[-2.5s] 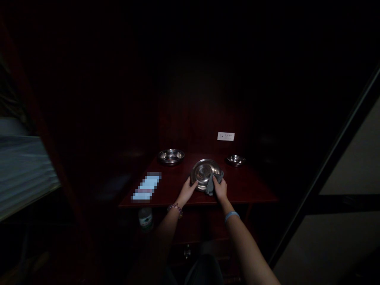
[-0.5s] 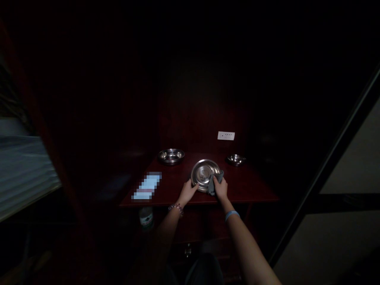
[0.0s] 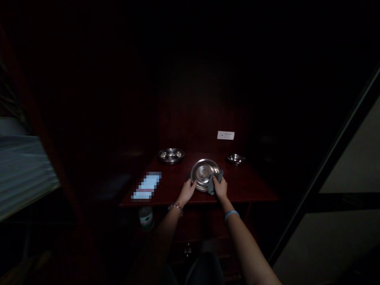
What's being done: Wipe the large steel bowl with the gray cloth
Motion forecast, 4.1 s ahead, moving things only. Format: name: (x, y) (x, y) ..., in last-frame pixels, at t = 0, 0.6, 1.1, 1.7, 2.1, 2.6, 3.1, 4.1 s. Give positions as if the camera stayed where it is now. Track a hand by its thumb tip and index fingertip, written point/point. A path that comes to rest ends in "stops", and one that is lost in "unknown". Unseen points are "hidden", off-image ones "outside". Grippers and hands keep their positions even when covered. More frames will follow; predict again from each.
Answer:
left hand: (197, 181)/(199, 178) (197, 180)/(198, 178) (198, 181)/(198, 177) (198, 181)/(198, 177) (198, 180)/(198, 176) (190, 175)/(197, 178) stops

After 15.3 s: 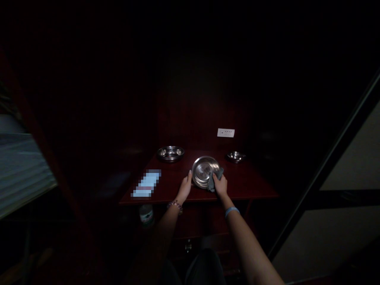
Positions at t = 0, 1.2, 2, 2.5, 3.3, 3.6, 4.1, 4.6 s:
left hand: (191, 171)/(197, 174) (194, 173)/(192, 167) (195, 176)/(190, 167) (201, 179)/(196, 169) (196, 174)/(192, 166) (203, 181)/(194, 169) (200, 180)/(192, 169) (195, 175)/(194, 169)

